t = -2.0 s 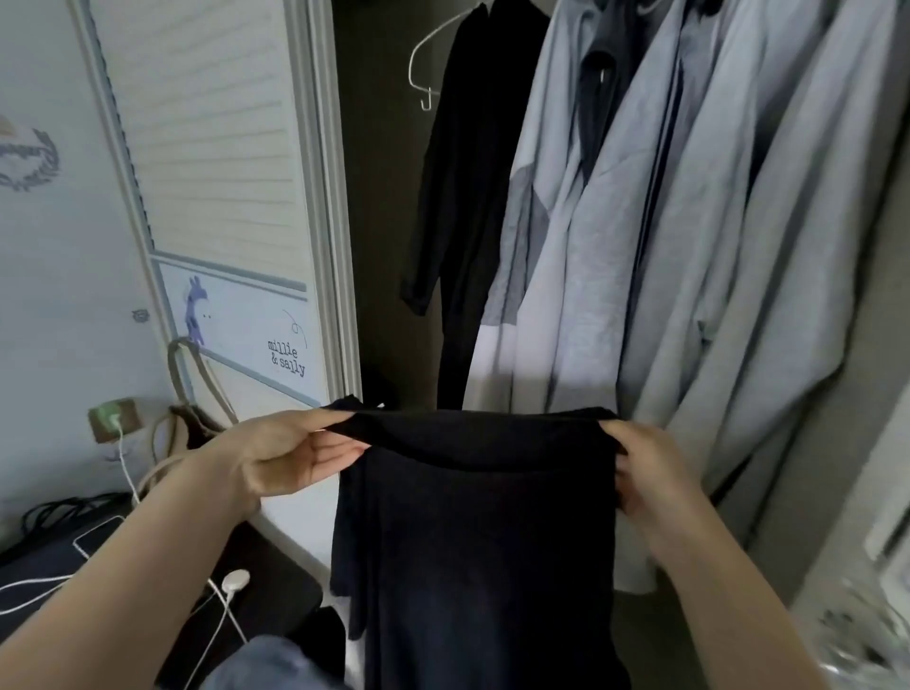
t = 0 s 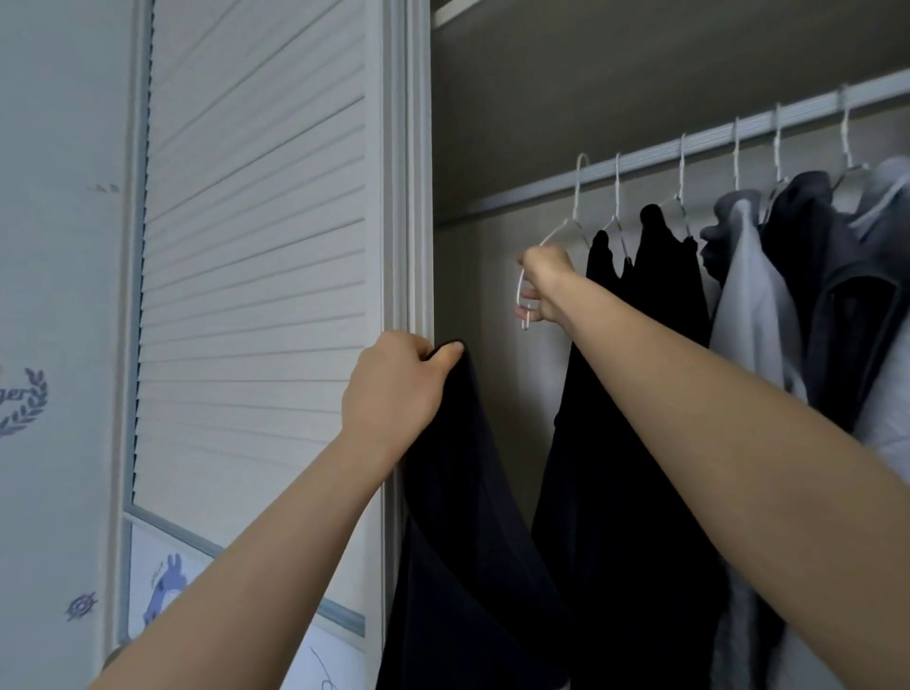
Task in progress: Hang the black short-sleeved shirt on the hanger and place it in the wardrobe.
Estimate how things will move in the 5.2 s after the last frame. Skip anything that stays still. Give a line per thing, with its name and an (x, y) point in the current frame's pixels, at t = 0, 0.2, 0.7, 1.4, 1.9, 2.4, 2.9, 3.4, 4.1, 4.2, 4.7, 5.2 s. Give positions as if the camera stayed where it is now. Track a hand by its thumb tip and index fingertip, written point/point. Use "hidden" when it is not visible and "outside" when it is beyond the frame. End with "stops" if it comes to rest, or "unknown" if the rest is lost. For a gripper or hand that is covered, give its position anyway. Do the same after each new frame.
black short-sleeved shirt: (462, 569) (456, 576) outside outside outside outside outside outside outside outside outside (608, 491)
white wire hanger: (560, 235) (534, 219) (735, 358) hidden hidden outside hidden outside outside outside (897, 362) (618, 160)
left hand: (453, 338)/(412, 382) (454, 340)/(435, 387) (460, 423)/(446, 435) (681, 528)/(678, 585) outside (890, 471)/(757, 542) (835, 636)/(734, 670) (539, 562)/(500, 657) (666, 574)/(578, 646) (624, 568)/(533, 633) (507, 422)/(501, 466) (543, 284)/(561, 314)
right hand: (524, 263)/(523, 257) (507, 251)/(505, 250) (846, 426)/(839, 440) outside unknown

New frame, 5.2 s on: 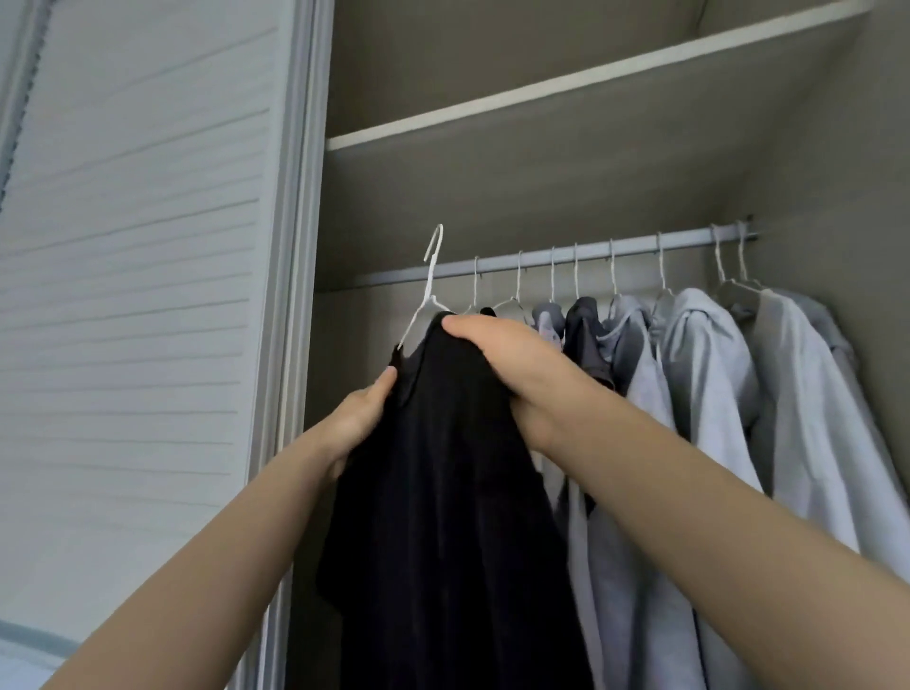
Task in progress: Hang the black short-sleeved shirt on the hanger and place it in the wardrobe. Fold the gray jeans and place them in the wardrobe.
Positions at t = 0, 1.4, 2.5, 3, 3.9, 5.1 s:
black short-sleeved shirt: (448, 534) (416, 495) (401, 518) (402, 546) (402, 546) hidden
white wire hanger: (429, 300) (413, 313) (457, 318) (457, 318) hidden hidden
left hand: (397, 365)/(415, 387) (371, 456)/(388, 445) (341, 596)/(348, 569) outside unknown
right hand: (436, 325)/(433, 341) (403, 336)/(411, 343) (472, 513)/(468, 470) outside unknown

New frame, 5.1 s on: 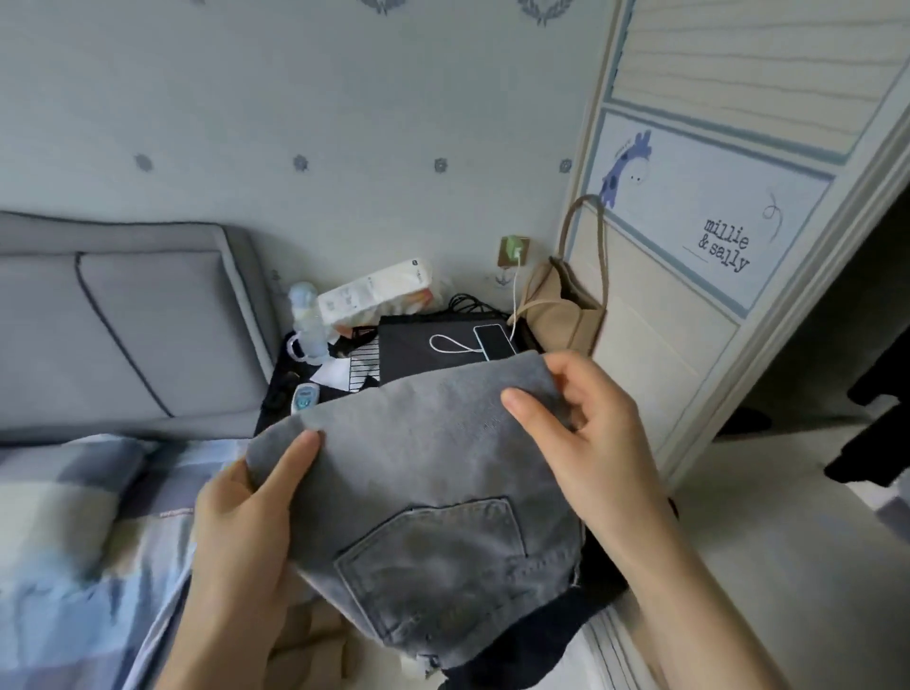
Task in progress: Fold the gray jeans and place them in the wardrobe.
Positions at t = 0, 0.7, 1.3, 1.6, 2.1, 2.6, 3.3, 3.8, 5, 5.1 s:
gray jeans: (427, 505) outside hidden hidden outside outside outside outside outside outside
right hand: (507, 390)/(520, 390) outside outside unknown

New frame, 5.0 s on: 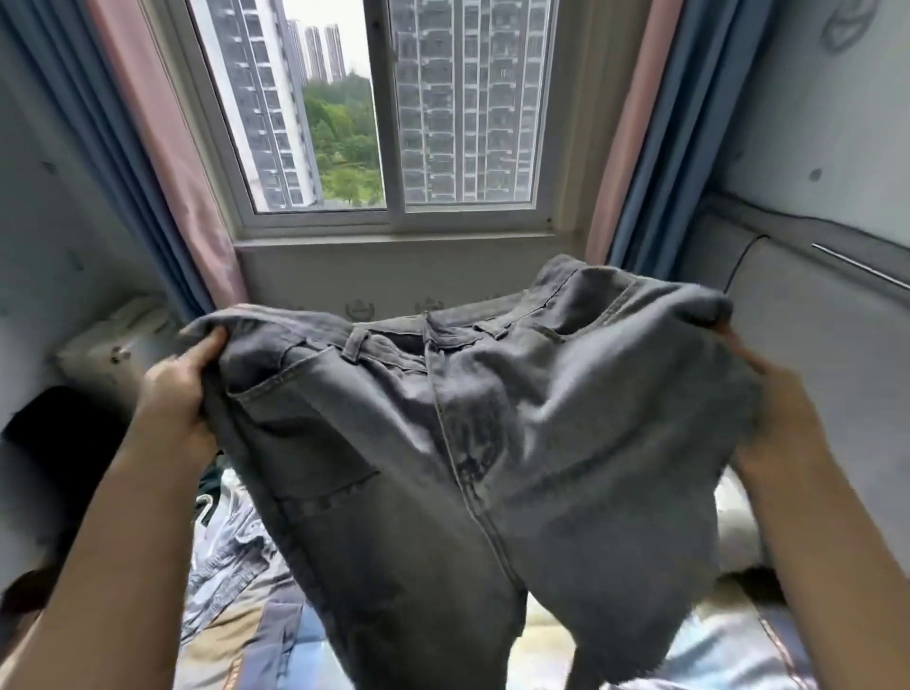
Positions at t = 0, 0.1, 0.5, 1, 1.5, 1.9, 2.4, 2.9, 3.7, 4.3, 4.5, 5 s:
gray jeans: (476, 484) (472, 528) (484, 652) (469, 480) (457, 519) (453, 530) (453, 533) (435, 536) (432, 544) (461, 524) stops
left hand: (227, 330)/(250, 323) (265, 415)/(274, 397) (351, 562)/(359, 554) (370, 340)/(367, 342) (404, 574)/(394, 567) (415, 657)/(409, 655) (392, 665)/(393, 670) outside/(339, 682) outside (528, 587)/(538, 612) (526, 599)/(533, 603) (510, 590)/(515, 591)

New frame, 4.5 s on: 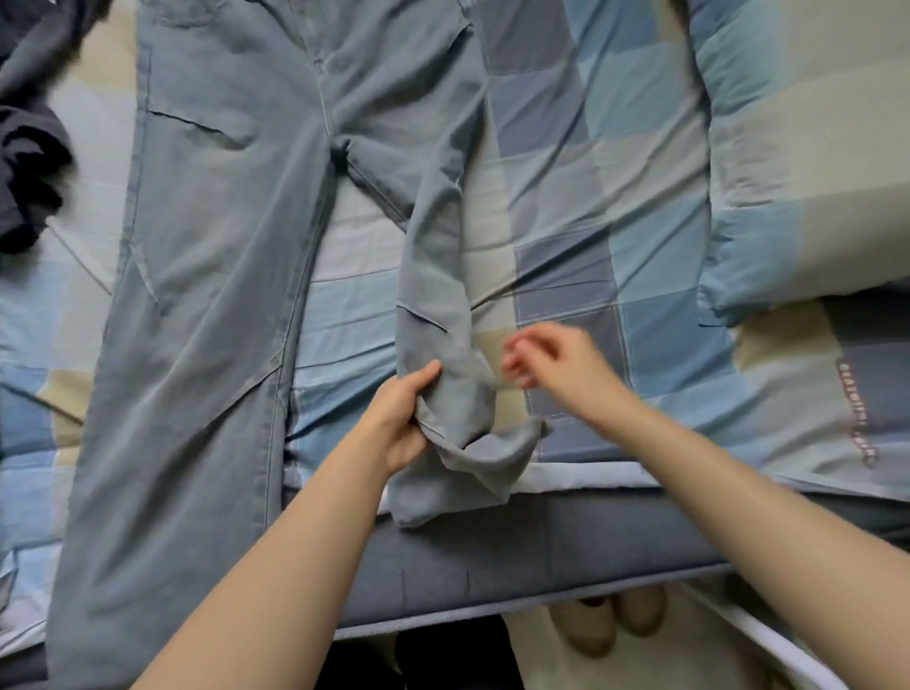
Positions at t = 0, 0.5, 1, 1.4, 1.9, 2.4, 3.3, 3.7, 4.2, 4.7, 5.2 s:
gray jeans: (313, 213) (307, 212) (312, 211) (331, 224) (367, 223) (364, 220) (326, 187) (298, 266) (291, 264) (272, 268) (275, 275)
left hand: (444, 371)/(459, 371) (405, 367)/(421, 358) (473, 460)/(456, 438) (551, 505)/(529, 464) (507, 611)/(496, 594) (407, 371)/(406, 360) (252, 144)/(300, 179) (195, 181)/(189, 174) (171, 178)/(161, 172) (139, 202)/(135, 211) (149, 189)/(134, 201)
right hand: (515, 344)/(503, 352) (475, 335)/(451, 346) (607, 411)/(622, 437) (706, 447)/(707, 446) (723, 571)/(745, 582) (576, 328)/(580, 319) (326, 76)/(342, 93) (179, 196)/(187, 201) (202, 64)/(183, 52) (157, 65)/(143, 70) (297, 84)/(325, 100)

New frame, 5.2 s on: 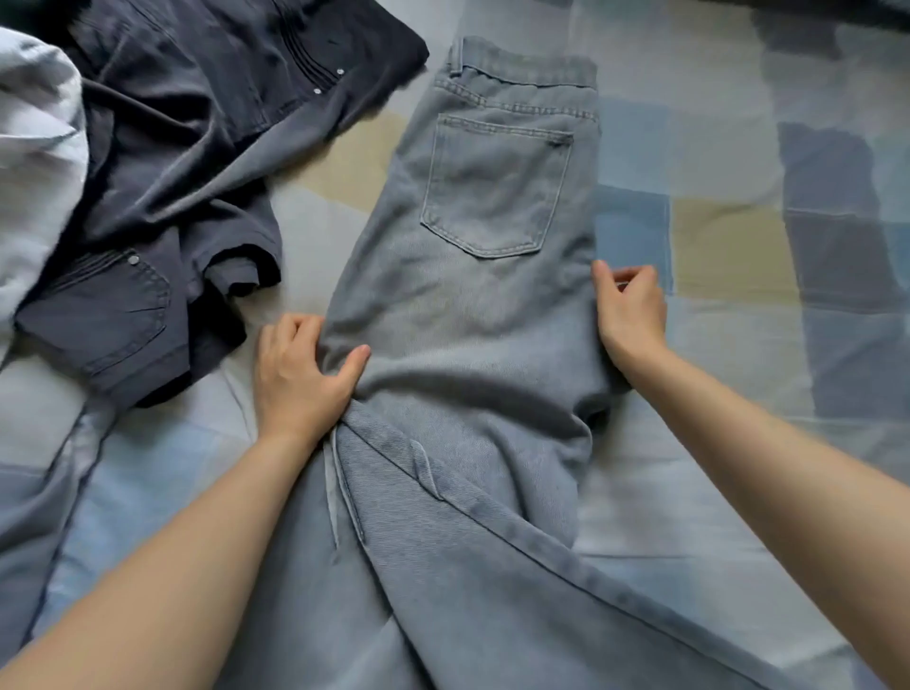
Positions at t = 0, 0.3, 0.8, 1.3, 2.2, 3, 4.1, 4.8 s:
gray jeans: (448, 462) (451, 461) (452, 505) (477, 553) outside outside outside outside
left hand: (363, 347)/(328, 347) (365, 344)/(345, 347) (341, 426)/(335, 436) (377, 458)/(346, 474) outside outside outside outside
right hand: (595, 266)/(607, 285) (603, 311)/(603, 338) (613, 373)/(620, 394) (615, 487)/(591, 562) outside outside outside outside

